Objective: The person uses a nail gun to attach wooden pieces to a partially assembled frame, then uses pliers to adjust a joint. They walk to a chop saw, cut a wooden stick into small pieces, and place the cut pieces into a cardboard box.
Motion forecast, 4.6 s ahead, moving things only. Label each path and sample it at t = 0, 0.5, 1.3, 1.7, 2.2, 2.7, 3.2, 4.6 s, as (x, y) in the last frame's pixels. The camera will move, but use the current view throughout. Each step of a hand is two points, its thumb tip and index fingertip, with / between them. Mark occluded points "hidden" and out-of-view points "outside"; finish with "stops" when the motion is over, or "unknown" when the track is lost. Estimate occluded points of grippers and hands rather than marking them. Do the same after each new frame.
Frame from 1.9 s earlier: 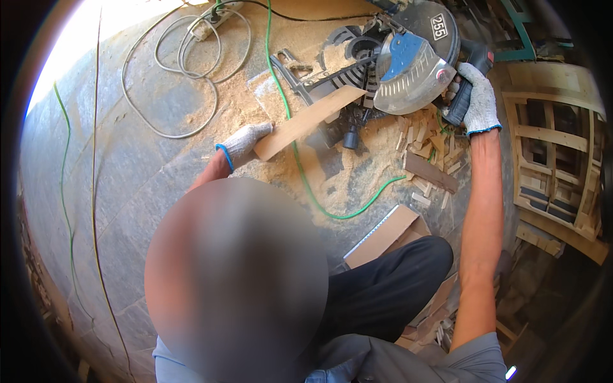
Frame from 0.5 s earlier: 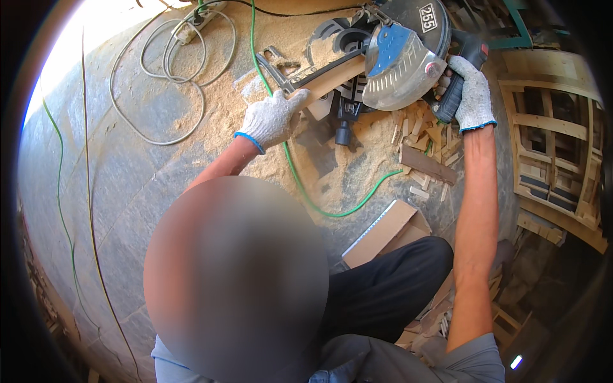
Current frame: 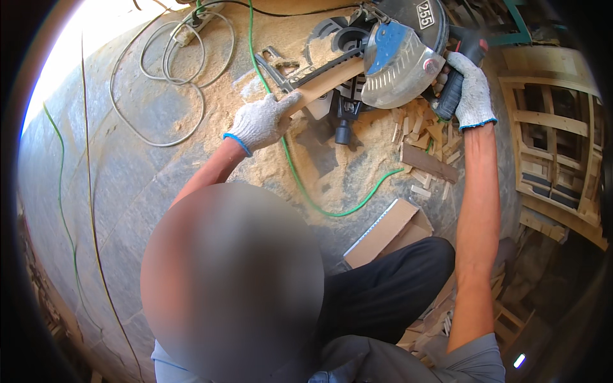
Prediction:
left hand: (284, 120)/(296, 97) (286, 120)/(297, 97) (289, 53)/(303, 14) (463, 25)/(481, 12) (471, 43)/(481, 30) (478, 45)/(487, 35) (477, 40)/(475, 31) (294, 114)/(302, 97)
right hand: (450, 54)/(449, 61) (452, 53)/(446, 57) (447, 51)/(441, 54) (448, 42)/(441, 43) (435, 48)/(428, 47) (437, 43)/(436, 43) (441, 39)/(437, 46) (458, 40)/(458, 53)

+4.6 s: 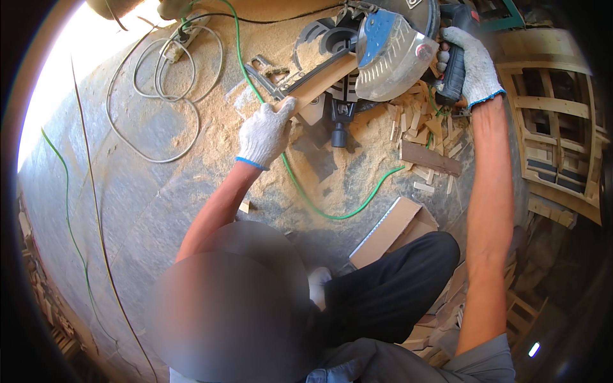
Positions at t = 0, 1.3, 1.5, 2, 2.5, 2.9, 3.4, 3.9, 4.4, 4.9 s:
light wooden plank: (321, 82) (313, 86) (332, 110) (299, 106) (308, 99) (320, 84) (320, 80) (319, 81) (318, 81) (323, 83)
chop saw head with blade guard and handle: (400, 46) (395, 52) (401, 39) (397, 36) (401, 41) (399, 43) (397, 45) (392, 51) (380, 72) (399, 41)
left hand: (287, 121)/(293, 103) (290, 122)/(290, 100) (302, 134)/(313, 114) (264, 121)/(281, 133) (283, 149)/(280, 122) (294, 123)/(299, 100) (297, 116)/(304, 95) (297, 114)/(304, 93) (298, 114)/(303, 94) (304, 114)/(309, 96)
right hand: (445, 29)/(447, 43) (436, 52)/(437, 64) (445, 23)/(448, 32) (442, 20)/(446, 34) (445, 27)/(448, 39) (445, 25)/(448, 42) (445, 30)/(446, 43) (436, 46)/(438, 58) (407, 87)/(406, 93) (442, 28)/(446, 41)

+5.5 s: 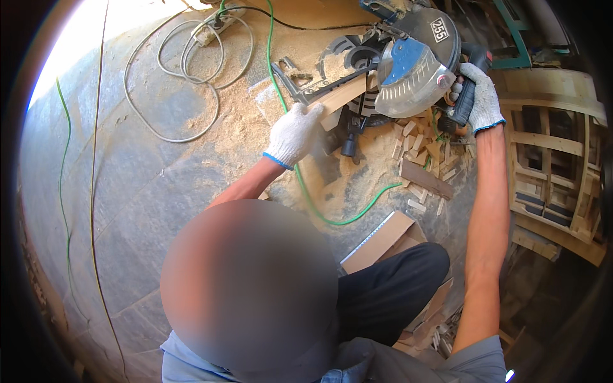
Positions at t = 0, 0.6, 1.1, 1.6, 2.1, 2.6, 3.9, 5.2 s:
light wooden plank: (337, 99) (341, 94) (361, 113) (354, 109) (355, 100) (352, 119) (356, 85) (352, 86)
chop saw head with blade guard and handle: (421, 68) (426, 60) (427, 53) (429, 53) (430, 48) (432, 49) (427, 58) (413, 81)
left hand: (315, 125)/(321, 109) (321, 119)/(326, 104) (338, 144)/(350, 130) (331, 135)/(327, 117) (339, 120)/(333, 105) (332, 132)/(328, 133) (330, 108)/(338, 104) (327, 111)/(341, 101)
right hand: (461, 62)/(462, 73) (468, 46)/(472, 58) (471, 38)/(474, 49) (473, 38)/(473, 45) (476, 31)/(476, 39) (476, 29)/(478, 42) (475, 39)/(477, 50) (450, 86)/(447, 93)

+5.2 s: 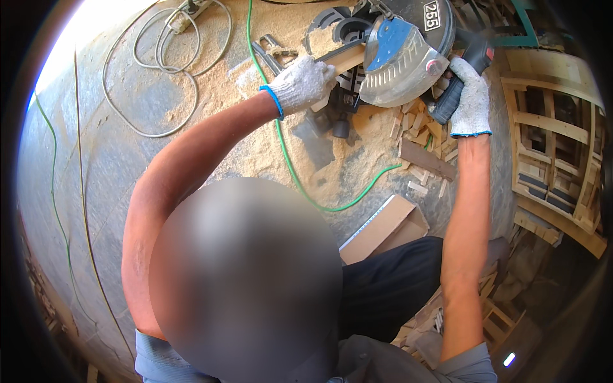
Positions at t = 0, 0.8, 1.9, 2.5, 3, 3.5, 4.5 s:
light wooden plank: (340, 61) (333, 66) (367, 105) (330, 72) (336, 67) (349, 58) (348, 59)
chop saw head with blade guard and handle: (409, 54) (415, 43) (426, 26) (426, 27) (426, 29) (426, 33) (416, 46)
left hand: (314, 90)/(330, 78) (309, 111)/(318, 88) (345, 116)/(354, 101) (298, 109)/(296, 88) (309, 95)/(320, 82) (327, 86)/(335, 77) (331, 82)/(333, 77)
right hand: (452, 60)/(449, 67) (461, 39)/(463, 53) (478, 6)/(478, 19) (480, 12)/(485, 25) (479, 14)/(484, 28) (479, 13)/(476, 24) (466, 41)/(465, 53)

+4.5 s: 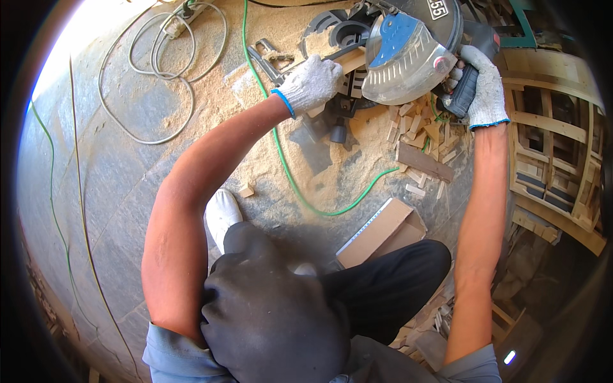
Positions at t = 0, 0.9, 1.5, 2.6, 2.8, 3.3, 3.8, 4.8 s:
light wooden plank: (345, 63) (343, 64) (338, 67) (354, 65) (363, 94) (340, 80) (338, 76) (353, 61)
chop saw head with blade guard and handle: (414, 50) (401, 65) (405, 63) (426, 30) (424, 30) (413, 31) (417, 35) (425, 38)
left hand: (328, 87)/(330, 81) (329, 85)/(332, 80) (317, 110)/(329, 94) (343, 91)/(347, 72) (352, 108)/(350, 91) (302, 93)/(302, 82) (315, 111)/(323, 100) (335, 90)/(345, 77)
right hand: (465, 45)/(464, 57) (441, 74)/(438, 79) (439, 75)/(435, 82) (477, 10)/(478, 23) (474, 9)/(475, 21) (471, 9)/(477, 20) (471, 14)/(473, 24) (477, 23)/(480, 37)

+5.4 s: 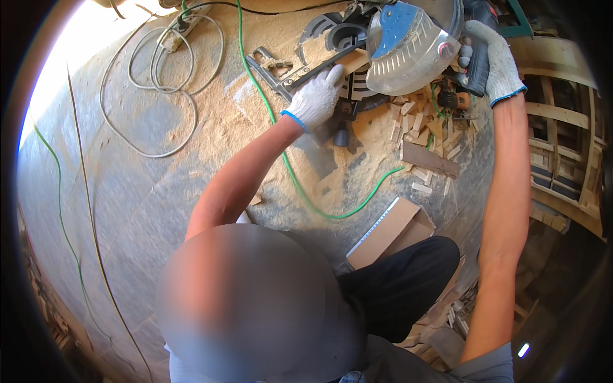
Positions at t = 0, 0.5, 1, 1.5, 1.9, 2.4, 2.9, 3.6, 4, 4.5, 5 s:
chop saw head with blade guard and handle: (418, 40) (413, 46) (407, 56) (391, 70) (384, 72) (428, 21) (422, 20) stops
small triangular wood piece: hidden hidden hidden hidden hidden hidden hidden (443, 146) (443, 146) (421, 129) (396, 111)
left hand: (335, 90)/(341, 71) (334, 91)/(342, 70) (335, 89)/(341, 74) (335, 88)/(340, 75) (299, 134)/(307, 119) (299, 173)/(305, 164) (282, 185)/(286, 175) (304, 213)/(312, 209) (327, 225)/(335, 220) (312, 226)/(317, 219) (328, 193)/(332, 187)
right hand: (467, 24)/(468, 37) (462, 34)/(461, 43) (451, 57)/(448, 65) (426, 82)/(426, 84) (411, 94)/(410, 95) (479, 6)/(474, 11) (498, 50)/(487, 50) (414, 197)/(416, 199) (416, 131)/(429, 123) (405, 106)/(411, 101) (381, 112)/(387, 100)

